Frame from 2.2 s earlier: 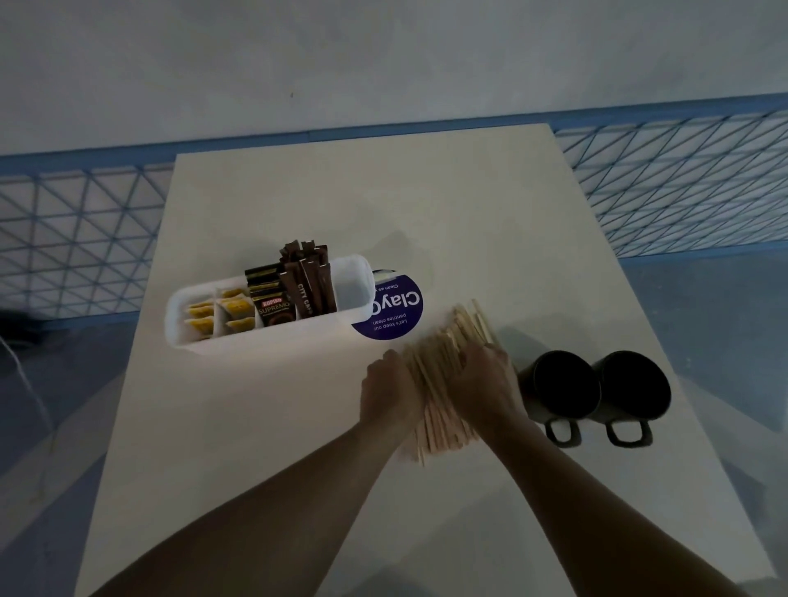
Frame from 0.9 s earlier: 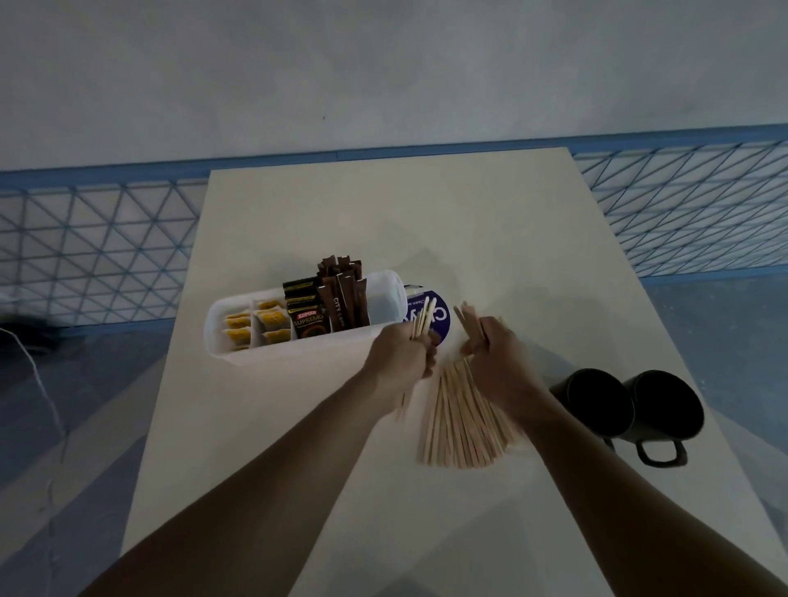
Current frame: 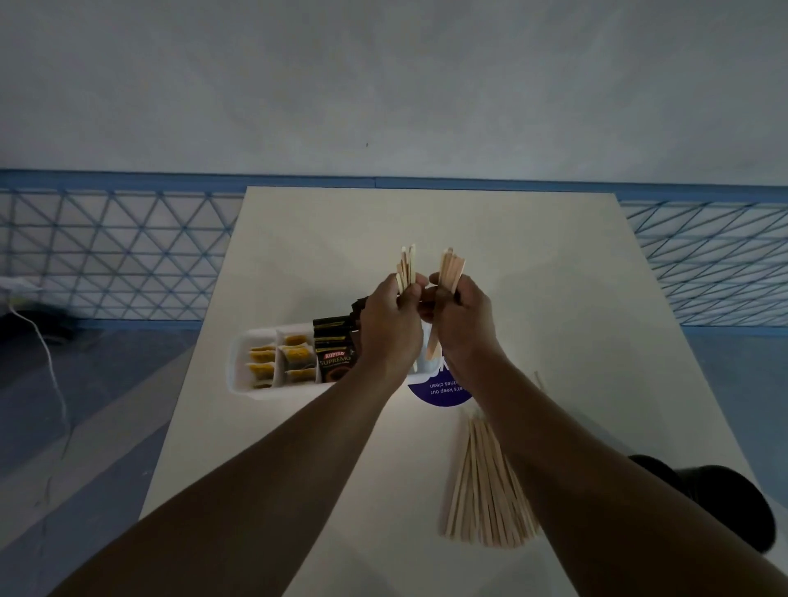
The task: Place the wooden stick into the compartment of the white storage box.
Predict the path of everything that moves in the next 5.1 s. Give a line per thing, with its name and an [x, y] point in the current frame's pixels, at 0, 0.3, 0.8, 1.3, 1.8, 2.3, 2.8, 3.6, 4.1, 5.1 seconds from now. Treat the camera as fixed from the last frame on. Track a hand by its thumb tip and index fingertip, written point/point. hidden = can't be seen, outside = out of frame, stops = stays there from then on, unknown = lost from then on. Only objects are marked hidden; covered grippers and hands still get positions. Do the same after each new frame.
bunch of wooden stir sticks: [410, 295] [408, 293] [413, 330] hidden hidden hidden hidden hidden hidden hidden
bunch of wooden stir sticks: [443, 299] [431, 305] [422, 333] hidden hidden hidden hidden hidden hidden hidden
left hand: [414, 278]/[423, 279] [412, 286]/[414, 288] [406, 286]/[407, 269] [415, 281]/[418, 276] [470, 417]/[456, 393] [479, 467]/[446, 438] [480, 453]/[458, 440] [465, 445]/[459, 439] [467, 442]/[463, 452] [450, 397]/[468, 394]
right hand: [444, 296]/[428, 282] [426, 312]/[415, 303] [425, 311]/[415, 290] [475, 310]/[461, 284] [530, 409]/[541, 378] [536, 448]/[535, 449] [534, 446]/[529, 460] [538, 449]/[528, 456] [536, 446]/[532, 459] [495, 382]/[478, 389]

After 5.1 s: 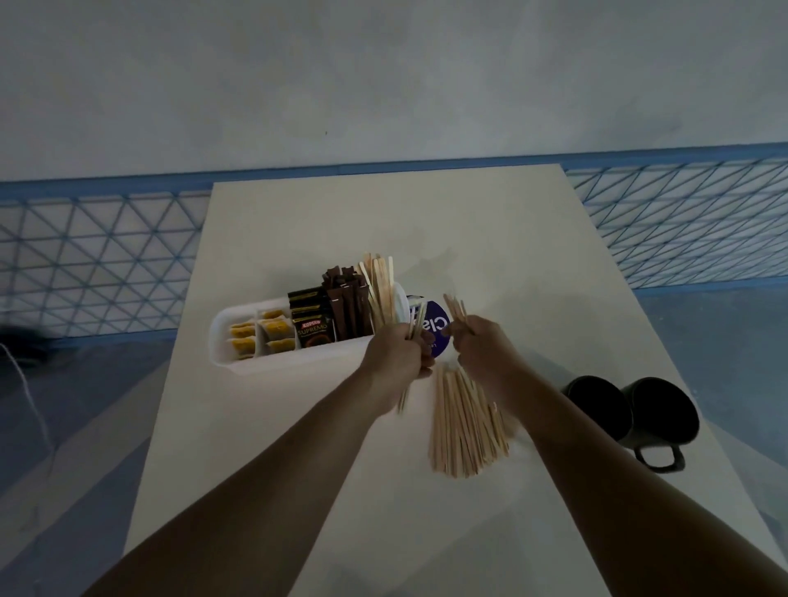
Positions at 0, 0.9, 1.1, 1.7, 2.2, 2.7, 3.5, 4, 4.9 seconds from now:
bunch of wooden stir sticks: [412, 351] [370, 270] [374, 281] hidden hidden hidden hidden hidden hidden
bunch of wooden stir sticks: [467, 332] [403, 265] [398, 278] hidden hidden hidden hidden hidden hidden
left hand: [418, 345]/[434, 341] [372, 258]/[383, 260] [372, 270]/[380, 278] [363, 254]/[359, 239] [425, 311]/[416, 299] [454, 401]/[432, 384] [450, 402]/[430, 389] [436, 402]/[430, 395] [424, 388]/[424, 393]
right hand: [458, 329]/[443, 338] [405, 264]/[386, 262] [397, 278]/[381, 276] [413, 282]/[398, 256] [474, 320]/[478, 295] [496, 383]/[501, 360] [489, 392]/[488, 407] [493, 393]/[492, 403] [499, 391]/[493, 377]

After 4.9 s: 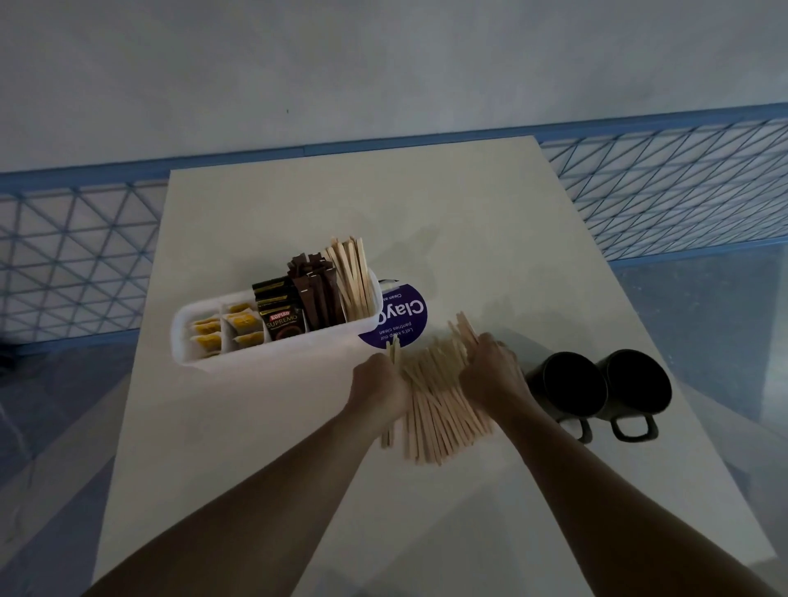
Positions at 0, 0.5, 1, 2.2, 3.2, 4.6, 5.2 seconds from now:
bunch of wooden stir sticks: [392, 388] [389, 358] [357, 271] [338, 266] hidden hidden hidden
bunch of wooden stir sticks: [475, 351] [466, 322] [407, 260] [359, 268] hidden hidden hidden
left hand: [401, 374]/[402, 379] [397, 351]/[403, 342] [361, 263]/[365, 253] [338, 252]/[341, 240] [335, 252]/[331, 244] [396, 298]/[391, 295] [418, 375]/[406, 387]
right hand: [476, 372]/[470, 358] [465, 332]/[455, 324] [404, 259]/[386, 261] [356, 267]/[348, 258] [364, 263]/[359, 216] [450, 322]/[445, 295] [443, 380]/[457, 377]

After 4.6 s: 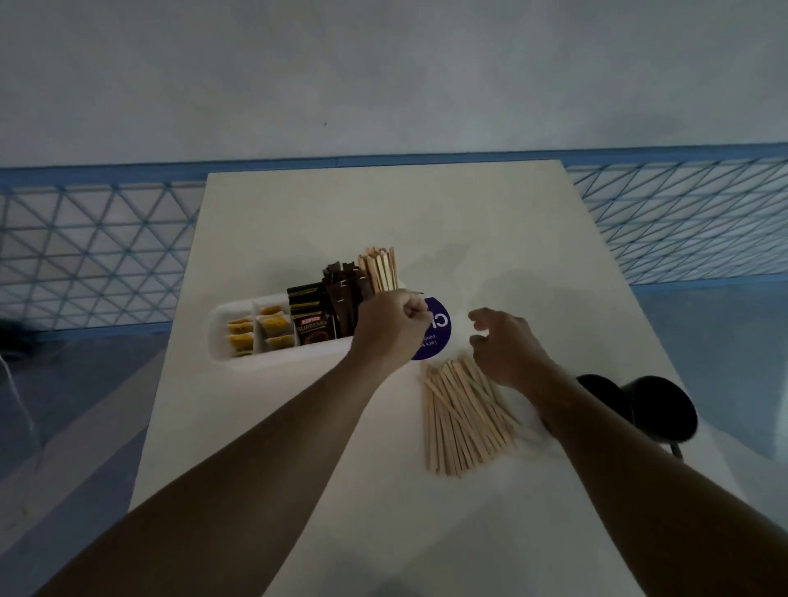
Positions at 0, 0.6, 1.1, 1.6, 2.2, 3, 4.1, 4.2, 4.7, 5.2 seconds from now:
bunch of wooden stir sticks: hidden hidden hidden hidden [429, 422] [411, 382] [369, 265] [372, 266] [376, 285] hidden
bunch of wooden stir sticks: hidden hidden hidden hidden [480, 410] [488, 371] [408, 258] [404, 259] [394, 287] hidden
left hand: [429, 311]/[423, 307] [443, 387]/[429, 399] [447, 395]/[425, 392] [450, 401]/[424, 388] [428, 399]/[420, 391] [415, 390]/[414, 387] [376, 255]/[373, 249] [375, 259]/[374, 253] [378, 275]/[380, 268] [361, 256]/[346, 235]
right hand: [477, 338]/[472, 311] [467, 394]/[481, 393] [473, 391]/[478, 406] [477, 391]/[476, 398] [492, 396]/[483, 402] [489, 371]/[480, 372] [405, 260]/[392, 247] [401, 264]/[387, 250] [401, 280]/[383, 270] [393, 280]/[406, 248]

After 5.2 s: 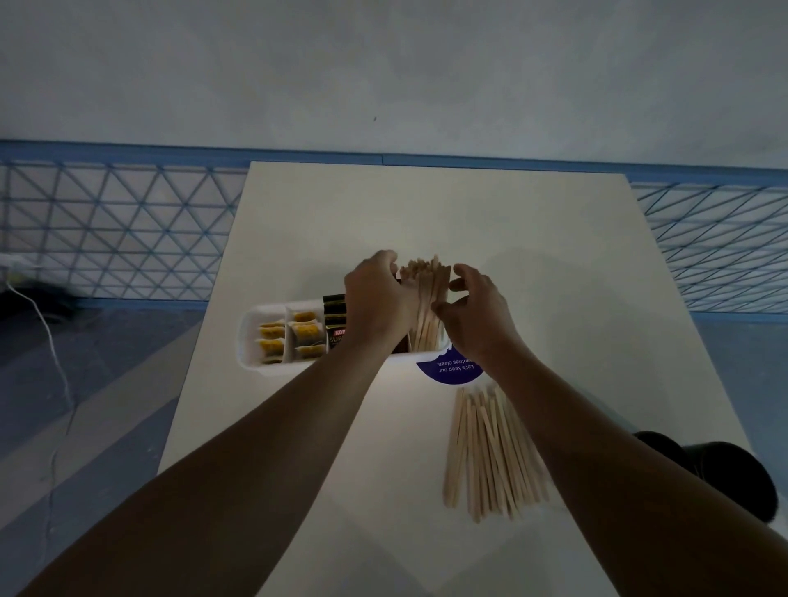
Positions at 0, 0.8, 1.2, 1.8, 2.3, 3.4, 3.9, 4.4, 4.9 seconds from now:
left hand: [406, 273]/[392, 247] [424, 270]/[431, 261] [418, 269]/[417, 237] [480, 352]/[478, 346] [476, 447]/[457, 427] [465, 436]/[454, 419] [467, 436]/[448, 415] [454, 432]/[449, 426] [451, 443]/[447, 432]
right hand: [436, 299]/[453, 264] [433, 307]/[428, 260] [448, 318]/[441, 274] [506, 377]/[518, 346] [524, 448]/[529, 424] [519, 448]/[514, 460] [498, 439]/[514, 456] [509, 439]/[510, 450] [507, 441]/[506, 447]

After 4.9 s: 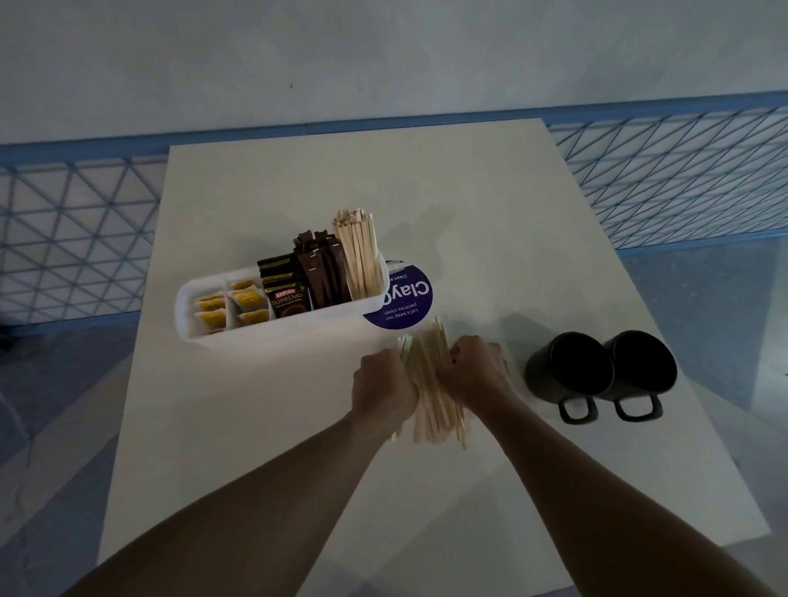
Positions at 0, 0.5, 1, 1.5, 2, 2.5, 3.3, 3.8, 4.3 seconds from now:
bunch of wooden stir sticks: [400, 382] [384, 373] [389, 336] [357, 232] [340, 237] [350, 251] hidden hidden hidden
bunch of wooden stir sticks: [449, 369] [455, 359] [461, 315] [411, 233] [381, 221] [368, 253] hidden hidden hidden
left hand: [401, 379]/[398, 370] [390, 367]/[390, 370] [394, 333]/[405, 331] [359, 229]/[375, 222] [347, 230]/[355, 226] [350, 233]/[348, 222] [362, 223]/[346, 228] [340, 221]/[346, 205] [353, 213]/[350, 200]
right hand: [453, 369]/[452, 373] [449, 355]/[449, 361] [456, 320]/[443, 310] [411, 232]/[392, 227] [378, 225]/[362, 218] [375, 243]/[365, 247] [375, 245]/[364, 229] [368, 257]/[357, 222] [400, 274]/[401, 246]

